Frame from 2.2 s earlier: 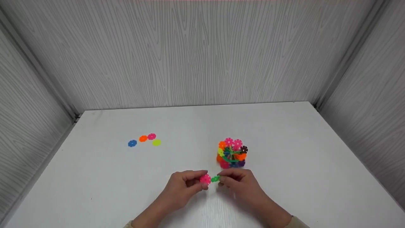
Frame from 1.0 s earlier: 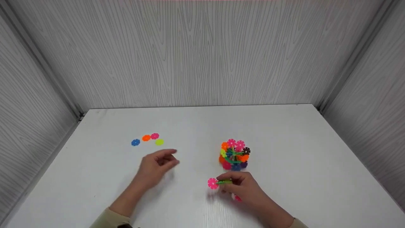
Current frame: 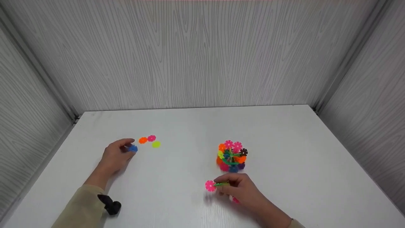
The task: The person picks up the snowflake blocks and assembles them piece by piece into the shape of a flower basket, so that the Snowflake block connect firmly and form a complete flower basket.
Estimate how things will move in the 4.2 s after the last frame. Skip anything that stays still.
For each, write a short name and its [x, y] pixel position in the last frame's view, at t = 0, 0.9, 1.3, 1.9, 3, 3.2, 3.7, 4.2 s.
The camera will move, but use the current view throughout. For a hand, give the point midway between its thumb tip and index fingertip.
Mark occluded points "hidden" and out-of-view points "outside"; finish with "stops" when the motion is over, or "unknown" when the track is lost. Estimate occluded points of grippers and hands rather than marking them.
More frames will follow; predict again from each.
multicolored snowflake block chain (basket handle): [220, 185] [221, 182] [220, 180] [220, 182] [217, 187] [218, 184] [220, 185] [228, 197]
blue snowflake block: [133, 149] [199, 179] [205, 182] [204, 183] [204, 184] [205, 183] [207, 183] [211, 187]
left hand: [133, 144] [198, 174] [202, 180] [201, 181] [201, 184] [202, 182] [204, 183] [199, 177]

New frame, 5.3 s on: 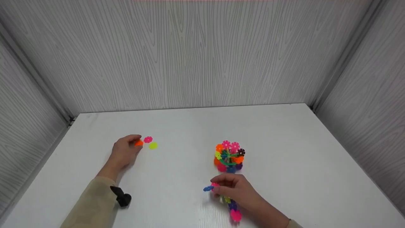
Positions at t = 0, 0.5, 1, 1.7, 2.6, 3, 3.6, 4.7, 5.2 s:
blue snowflake block: [208, 189] [208, 187] [210, 184] [211, 183] [210, 188] [210, 188] [214, 184] stops
orange snowflake block: [139, 143] [154, 161] [196, 182] [199, 184] [201, 189] [201, 188] [207, 184] stops
pink snowflake block: [148, 139] [148, 139] [148, 139] [148, 139] [148, 139] [148, 139] [148, 139] [145, 144] [181, 166]
left hand: [139, 138] [155, 159] [196, 178] [200, 179] [202, 187] [203, 186] [165, 150] [144, 139] [178, 164]

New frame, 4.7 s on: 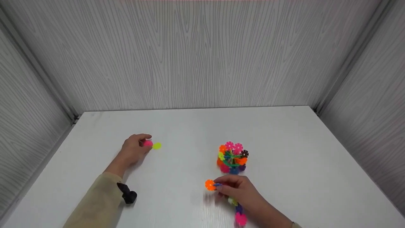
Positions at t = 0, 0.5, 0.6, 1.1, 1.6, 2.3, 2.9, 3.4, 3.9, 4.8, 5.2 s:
pink snowflake block: [148, 144] [185, 166] [196, 175] [205, 185] [205, 186] [205, 188] [206, 189] [206, 185] [206, 186] [207, 186] [208, 183]
yellow snowflake block: [157, 146] [157, 146] [157, 146] [157, 146] [157, 146] [157, 146] [157, 146] [157, 146] [157, 146] [193, 179] [199, 184]
left hand: [148, 139] [182, 164] [193, 173] [204, 185] [203, 187] [204, 189] [205, 187] [158, 144] [154, 141] [190, 171] [198, 175]

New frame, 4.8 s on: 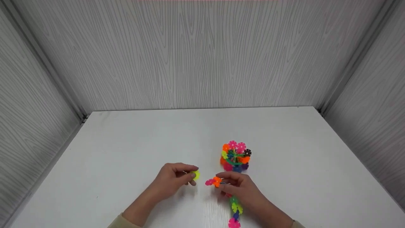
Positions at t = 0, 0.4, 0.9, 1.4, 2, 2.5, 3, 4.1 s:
multicolored snowflake block chain (basket handle): [234, 200] [234, 199] [233, 200] [233, 202] [234, 192] [226, 170] [221, 158] [223, 159]
blue snowflake block: [224, 184] [225, 182] [224, 184] [224, 185] [218, 174] [214, 165] [206, 154] [209, 155]
orange snowflake block: [216, 182] [218, 180] [218, 181] [218, 183] [217, 181] [207, 164] [198, 154] [201, 156]
pink snowflake block: [209, 182] [211, 180] [211, 182] [210, 184] [210, 184] [200, 170] [192, 161] [196, 163]
yellow snowflake block: [196, 175] [202, 180] [203, 182] [203, 185] [203, 187] [194, 174] [188, 166] [191, 169]
left hand: [194, 169] [201, 173] [202, 177] [203, 180] [203, 179] [195, 168] [188, 160] [191, 163]
right hand: [214, 177] [216, 175] [215, 177] [214, 179] [216, 176] [220, 168] [222, 171] [222, 175]

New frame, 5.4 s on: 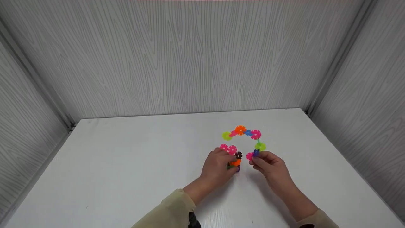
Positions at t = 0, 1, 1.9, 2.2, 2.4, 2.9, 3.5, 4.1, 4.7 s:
multicolored snowflake block chain (basket handle): [258, 140] [253, 147] [250, 149] [250, 151] [250, 151] [253, 151] [255, 146] [253, 145] [251, 144]
blue snowflake block: [248, 132] [244, 138] [242, 140] [242, 141] [242, 141] [245, 143] [247, 141] [244, 139] [241, 139]
orange snowflake block: [240, 130] [237, 134] [234, 136] [235, 136] [235, 137] [237, 139] [239, 138] [236, 138] [233, 138]
pink snowflake block: [234, 133] [230, 136] [227, 138] [228, 137] [228, 138] [230, 140] [231, 141] [230, 140] [227, 141]
yellow snowflake block: [227, 136] [224, 137] [222, 138] [222, 138] [222, 138] [224, 140] [225, 142] [223, 142] [221, 143]
left hand: [236, 161] [237, 162] [237, 162] [236, 162] [236, 162] [228, 161] [221, 140] stops
right hand: [250, 154] [244, 160] [242, 161] [241, 160] [241, 159] [243, 157] [246, 155] [249, 158] [238, 161]

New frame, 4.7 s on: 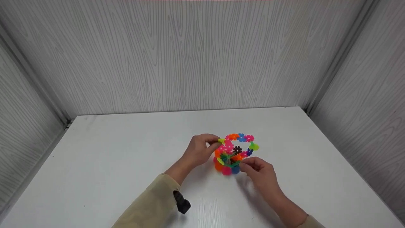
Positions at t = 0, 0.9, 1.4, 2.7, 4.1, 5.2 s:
multicolored snowflake block chain (basket handle): [252, 143] [242, 150] [240, 150] [245, 142] [235, 148] [241, 145]
blue snowflake block: [242, 137] [232, 142] [231, 140] [237, 130] [225, 139] [227, 145]
orange snowflake block: [234, 137] [224, 139] [223, 137] [230, 126] [218, 136] [220, 147]
pink snowflake block: [227, 139] [218, 140] [216, 139] [224, 128] [213, 139] [218, 151]
yellow snowflake block: [221, 141] [212, 140] [212, 138] [220, 129] [210, 140] hidden
multicolored snowflake block basket body: [228, 160] [221, 159] [221, 159] [220, 157] [220, 157] [227, 161]
left hand: [220, 140] [230, 160] [230, 161] [227, 162] [228, 161] [213, 149]
right hand: [239, 160] [232, 157] [232, 158] [235, 156] [231, 161] [248, 152]

